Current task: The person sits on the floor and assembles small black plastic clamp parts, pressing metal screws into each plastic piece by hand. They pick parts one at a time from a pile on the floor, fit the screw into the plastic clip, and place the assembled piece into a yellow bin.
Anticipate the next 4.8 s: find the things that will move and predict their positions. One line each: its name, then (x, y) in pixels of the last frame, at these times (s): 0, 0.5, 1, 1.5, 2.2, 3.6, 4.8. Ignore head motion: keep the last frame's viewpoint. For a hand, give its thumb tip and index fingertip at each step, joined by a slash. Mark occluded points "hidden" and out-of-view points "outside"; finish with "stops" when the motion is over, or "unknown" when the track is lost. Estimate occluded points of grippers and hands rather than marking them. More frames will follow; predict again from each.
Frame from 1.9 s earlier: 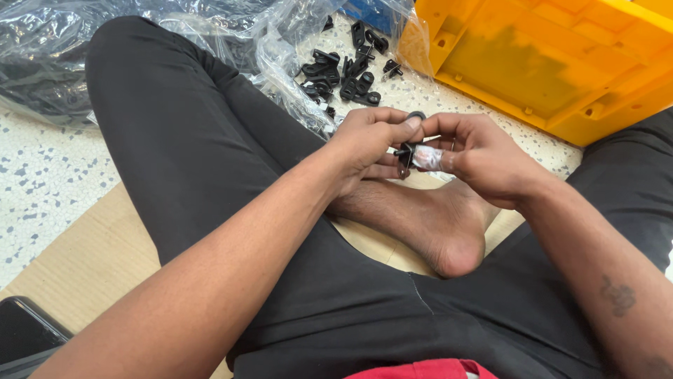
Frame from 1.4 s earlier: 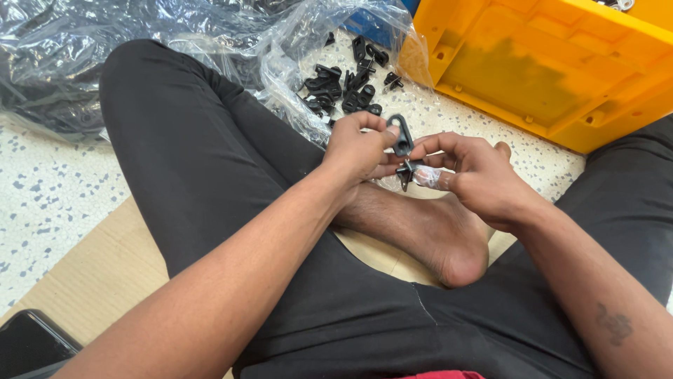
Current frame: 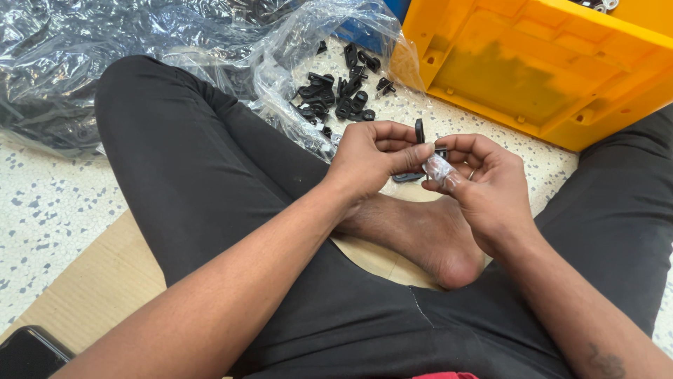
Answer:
black plastic clamp with metal bracket: (427, 151) (430, 155) (504, 151) (668, 190) (663, 93) (432, 100) (416, 110)
left hand: (427, 152)/(421, 142) (426, 145)/(428, 146) (499, 132)/(498, 133) outside outside/(670, 96) (429, 72)/(427, 98) (419, 87)/(400, 112)
right hand: (432, 169)/(435, 146) (440, 179)/(440, 150) (528, 194)/(520, 147) outside outside/(649, 83) (443, 127)/(440, 89) (436, 124)/(420, 105)

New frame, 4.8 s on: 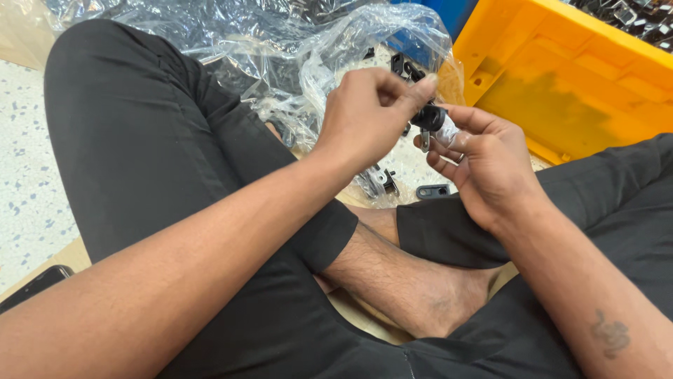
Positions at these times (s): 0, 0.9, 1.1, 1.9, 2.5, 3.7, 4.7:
black plastic clamp with metal bracket: (427, 116) (422, 121) (421, 107) (428, 124) (433, 122) (428, 146) (422, 99)
left hand: (431, 93)/(410, 116) (431, 116)/(421, 115) (421, 101)/(420, 97) (421, 103)/(420, 111) (429, 102)/(430, 112) (435, 134)/(424, 128) (431, 109)/(432, 84)
right hand: (447, 134)/(434, 112) (438, 131)/(432, 107) (436, 128)/(431, 108) (449, 112)/(438, 105) (453, 113)/(439, 103) (446, 109)/(439, 104) (448, 105)/(439, 100)

